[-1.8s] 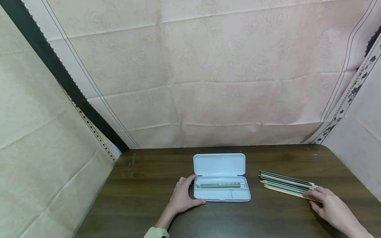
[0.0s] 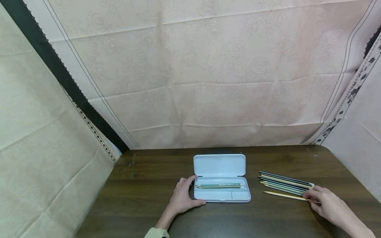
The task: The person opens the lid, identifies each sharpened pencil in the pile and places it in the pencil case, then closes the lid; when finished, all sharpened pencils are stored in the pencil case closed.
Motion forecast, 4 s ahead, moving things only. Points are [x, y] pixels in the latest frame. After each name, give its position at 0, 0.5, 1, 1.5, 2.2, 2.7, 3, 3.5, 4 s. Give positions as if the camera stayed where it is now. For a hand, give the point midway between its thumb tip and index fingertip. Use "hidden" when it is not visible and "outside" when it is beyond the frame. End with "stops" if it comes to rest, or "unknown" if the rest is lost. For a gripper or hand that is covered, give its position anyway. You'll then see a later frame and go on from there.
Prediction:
yellow pencil: [292, 197] [292, 197] [286, 194] [271, 189] [245, 185] [227, 185] [222, 186] stops
right hand: [306, 201] [306, 202] [297, 199] [281, 193] [257, 188] [242, 187] [237, 187] [232, 187] [251, 182]

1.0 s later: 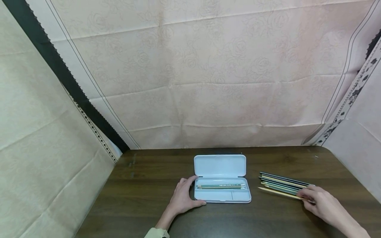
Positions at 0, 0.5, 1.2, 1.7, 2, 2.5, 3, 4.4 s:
yellow pencil: [286, 195] [271, 190] [245, 186] [227, 186] [223, 186] stops
right hand: [298, 200] [282, 194] [258, 189] [242, 188] [237, 187] [233, 187] [252, 182] [305, 199]

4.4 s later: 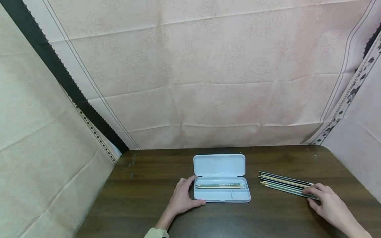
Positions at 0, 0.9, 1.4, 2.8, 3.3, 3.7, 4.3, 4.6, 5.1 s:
pale blue pencil: [292, 192] [292, 192] [290, 193] [277, 189] [263, 186] [251, 185] [232, 182] [226, 182] [221, 182]
right hand: [304, 198] [306, 200] [306, 200] [289, 194] [272, 188] [259, 186] [245, 184] [240, 183] [234, 183]

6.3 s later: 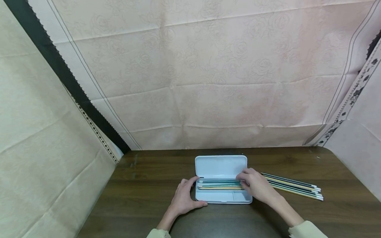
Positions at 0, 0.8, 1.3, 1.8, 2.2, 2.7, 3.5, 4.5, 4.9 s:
right hand: [238, 183] [289, 191] [305, 193] [306, 193] [306, 194] [306, 193] [305, 195] [304, 196] [299, 193]

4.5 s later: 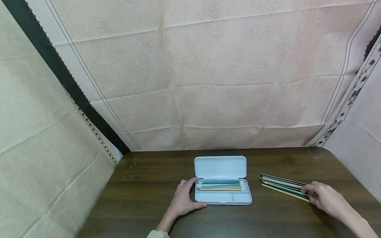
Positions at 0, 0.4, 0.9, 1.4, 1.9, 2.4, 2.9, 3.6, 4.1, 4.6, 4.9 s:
teal pencil: [289, 190] [286, 188] [277, 186] [261, 185] [243, 184] [233, 183] [227, 183] [222, 183] stops
right hand: [303, 196] [298, 194] [289, 191] [272, 187] [256, 186] [247, 184] [241, 184] [236, 184] [233, 184] [233, 184] [238, 182]

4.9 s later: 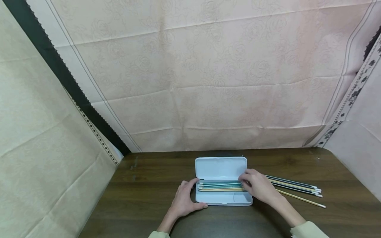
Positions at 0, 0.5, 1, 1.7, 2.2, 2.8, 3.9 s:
light blue pencil case: [223, 181] [223, 181] [223, 181] [223, 181] [223, 184] [223, 189] [224, 191]
right hand: [239, 183] [252, 182] [263, 173] [248, 162] [244, 164] [246, 175] [245, 191]

